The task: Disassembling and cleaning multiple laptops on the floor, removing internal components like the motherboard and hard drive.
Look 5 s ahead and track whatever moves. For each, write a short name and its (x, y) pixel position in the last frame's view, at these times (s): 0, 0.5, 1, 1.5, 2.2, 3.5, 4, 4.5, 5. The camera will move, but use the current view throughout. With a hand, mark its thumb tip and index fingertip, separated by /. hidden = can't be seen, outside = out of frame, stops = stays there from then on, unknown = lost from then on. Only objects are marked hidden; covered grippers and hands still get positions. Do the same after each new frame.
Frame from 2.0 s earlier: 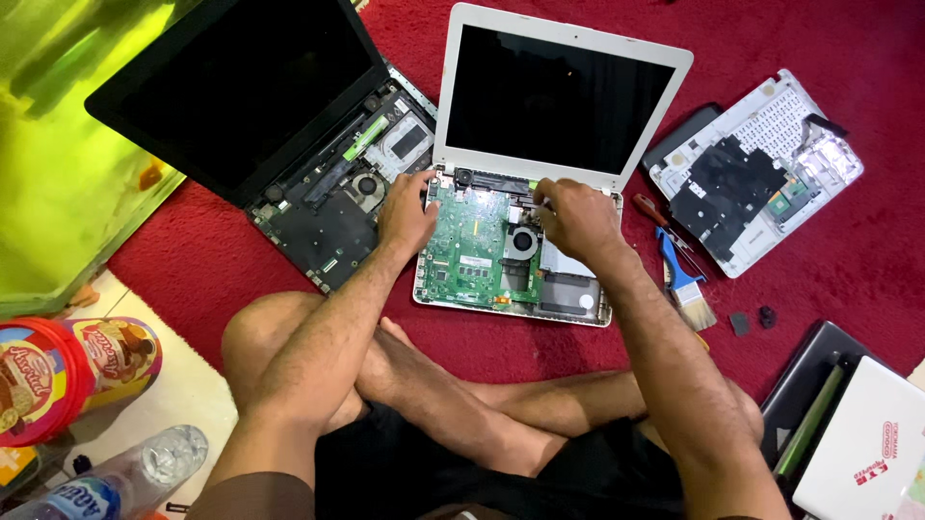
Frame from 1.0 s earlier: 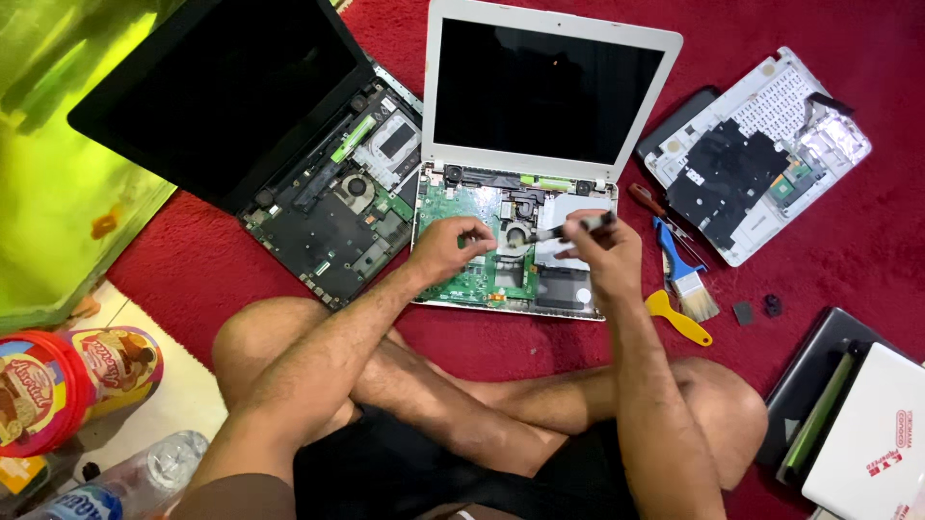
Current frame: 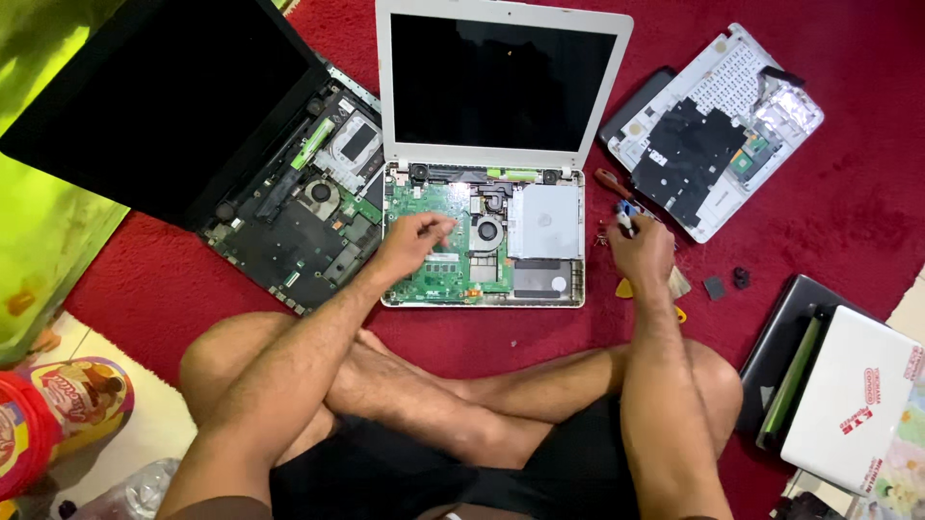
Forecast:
black and silver screwdriver: (624, 221) (529, 217) (484, 208) (489, 208) (499, 198) (622, 252) (598, 226) (565, 252) (566, 275)
left hand: (453, 227)/(457, 227) (445, 218)/(446, 216) (442, 220)/(443, 215) (457, 217)/(458, 209) (481, 213)/(477, 209) (393, 223)/(392, 207) (404, 209)/(397, 191) stops
right hand: (603, 236)/(610, 229) (530, 226)/(527, 206) (485, 220)/(480, 200) (485, 223)/(481, 195) (488, 212)/(489, 187) (610, 269)/(614, 261) (615, 219)/(597, 237) (559, 234)/(558, 256) (547, 282)/(567, 265)

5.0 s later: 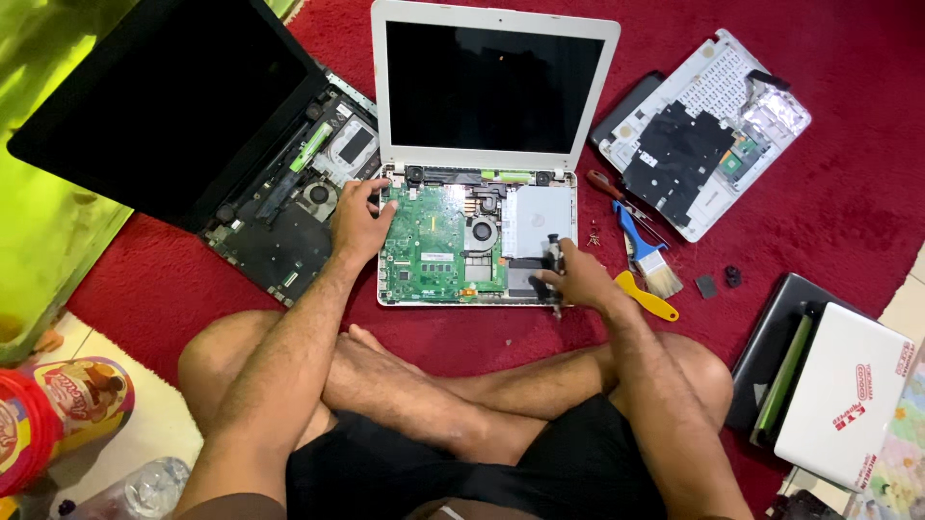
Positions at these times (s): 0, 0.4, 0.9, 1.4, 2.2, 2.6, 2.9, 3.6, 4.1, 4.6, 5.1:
black and silver screwdriver: (555, 270) (503, 337) stops
blue-handled paintbrush: (646, 254) (636, 231) (647, 212) (522, 282) (569, 262) (561, 261) (581, 207) (574, 192) (545, 202) (505, 179) (380, 185)
right hand: (537, 278)/(557, 261) (621, 248)/(628, 230) (637, 233)/(648, 232) (523, 304)/(539, 297) (547, 262)/(569, 272) (556, 253)/(560, 246) (574, 214)/(573, 210) (577, 191)/(576, 185) (557, 184)/(564, 185) (515, 174)/(513, 166) (416, 182)/(414, 177)

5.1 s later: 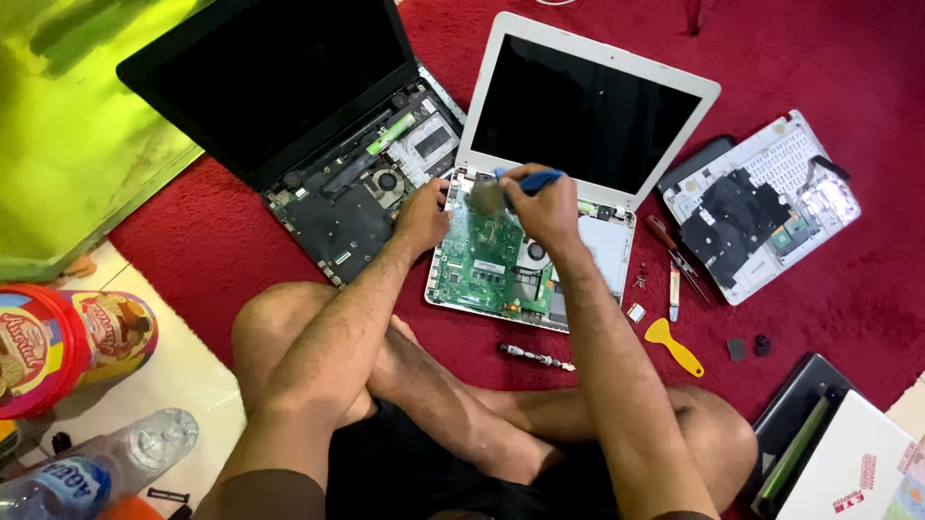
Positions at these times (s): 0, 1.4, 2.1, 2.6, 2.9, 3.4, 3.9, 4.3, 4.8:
blue-handled paintbrush: (512, 186) (492, 163) (544, 181) (562, 235) (565, 233) (479, 254) (480, 272) (509, 236) (566, 218)
left hand: (450, 216)/(450, 189) (446, 213)/(449, 185) (449, 212)/(450, 185) (490, 228)/(487, 225) (485, 215)/(478, 216) (424, 210)/(415, 211) (448, 213)/(448, 219) stops
right hand: (498, 187)/(497, 182) (483, 158)/(484, 151) (536, 175)/(534, 172) (562, 223)/(566, 217) (566, 221)/(569, 214) (471, 243)/(470, 236) (469, 267)/(469, 262) (498, 247)/(494, 243) (545, 221)/(546, 224)

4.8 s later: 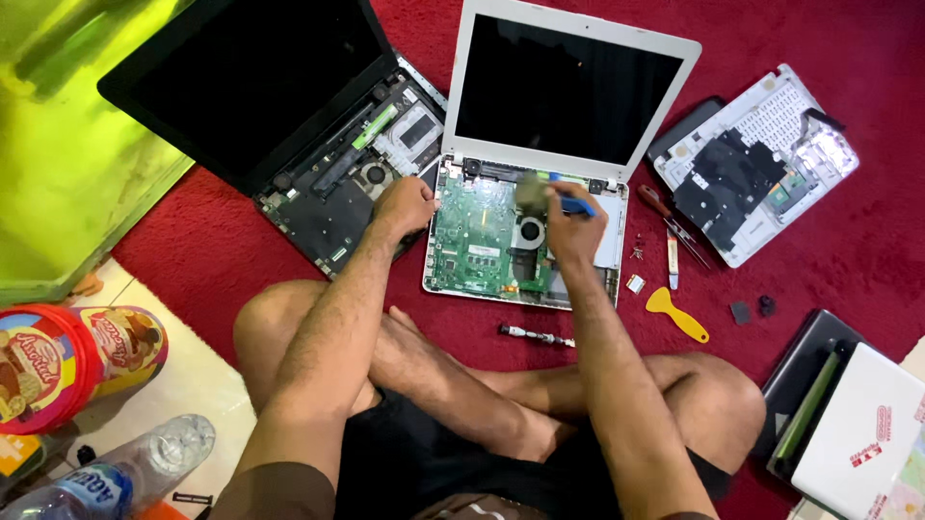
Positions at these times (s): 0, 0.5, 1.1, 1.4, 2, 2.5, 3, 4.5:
blue-handled paintbrush: (554, 198) (594, 257) (597, 274) (637, 272) (598, 258) (558, 237) (568, 214) (517, 156)
right hand: (532, 203)/(534, 206) (579, 259)/(575, 256) (584, 274)/(583, 267) (624, 276)/(622, 267) (585, 259)/(585, 255) (548, 242)/(549, 235) (574, 207)/(572, 203) (513, 165)/(508, 161)

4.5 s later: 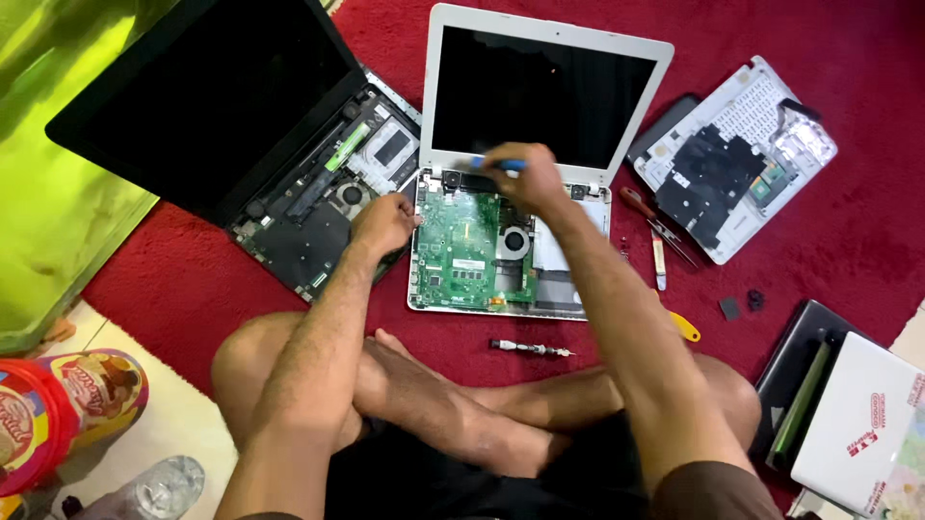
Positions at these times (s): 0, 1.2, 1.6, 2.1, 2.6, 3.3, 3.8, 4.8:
black and silver screwdriver: (530, 348) (530, 348) (530, 348) (512, 336) (594, 248) (591, 254) (633, 250) (606, 250)
blue-handled paintbrush: (493, 166) (758, 213) (691, 264) (700, 295) stops
left hand: (416, 224)/(412, 223) (417, 219)/(411, 212) (414, 218)/(408, 211) (418, 218)/(414, 202) (492, 248)/(497, 230) (543, 339)/(550, 264) (539, 325)/(549, 263) (536, 313)/(538, 253)
right hand: (489, 176)/(483, 173) (760, 197)/(807, 184) (689, 273)/(715, 248) (526, 346)/(515, 326) (569, 268)/(582, 250) (574, 264)/(597, 253) (616, 263)/(617, 256) (583, 252)/(594, 259)

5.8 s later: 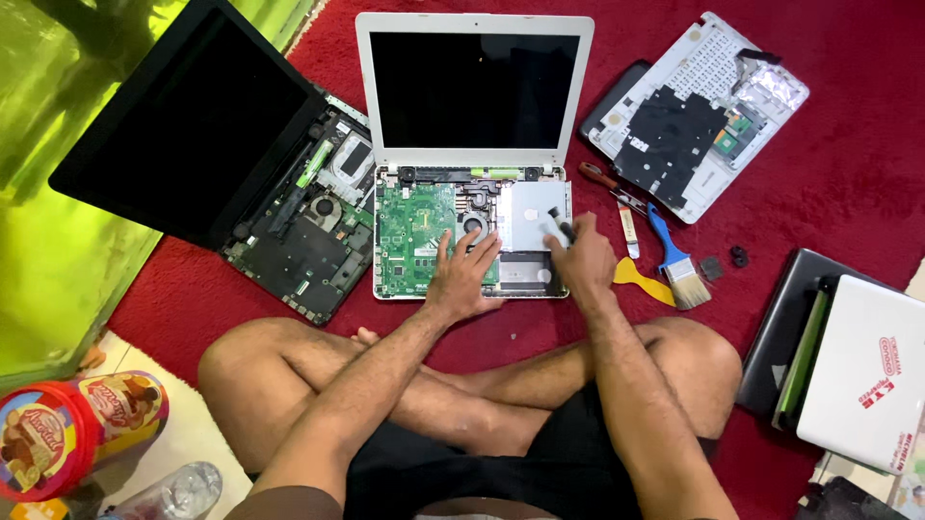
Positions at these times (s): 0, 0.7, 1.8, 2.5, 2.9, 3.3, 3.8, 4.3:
black and silver screwdriver: (561, 227) (478, 215) (456, 205) (534, 188) (631, 194) (614, 204) (588, 195) (476, 220)
laptop cooling fan: (474, 227) (467, 227) (464, 225) (515, 220) (624, 227) (615, 231) stops
left hand: (503, 299)/(501, 240) (386, 234)/(373, 214) (396, 235)/(383, 204) (398, 231)/(384, 202) (396, 231)/(382, 202) (396, 228)/(380, 200) (386, 228)/(378, 198) (384, 232)/(377, 202)
right hand: (550, 239)/(572, 234) (471, 248)/(484, 217) (460, 221)/(463, 205) (512, 202)/(522, 196) (620, 208)/(630, 200) (608, 216)/(610, 206) (583, 212)/(587, 197) (469, 230)/(474, 228)

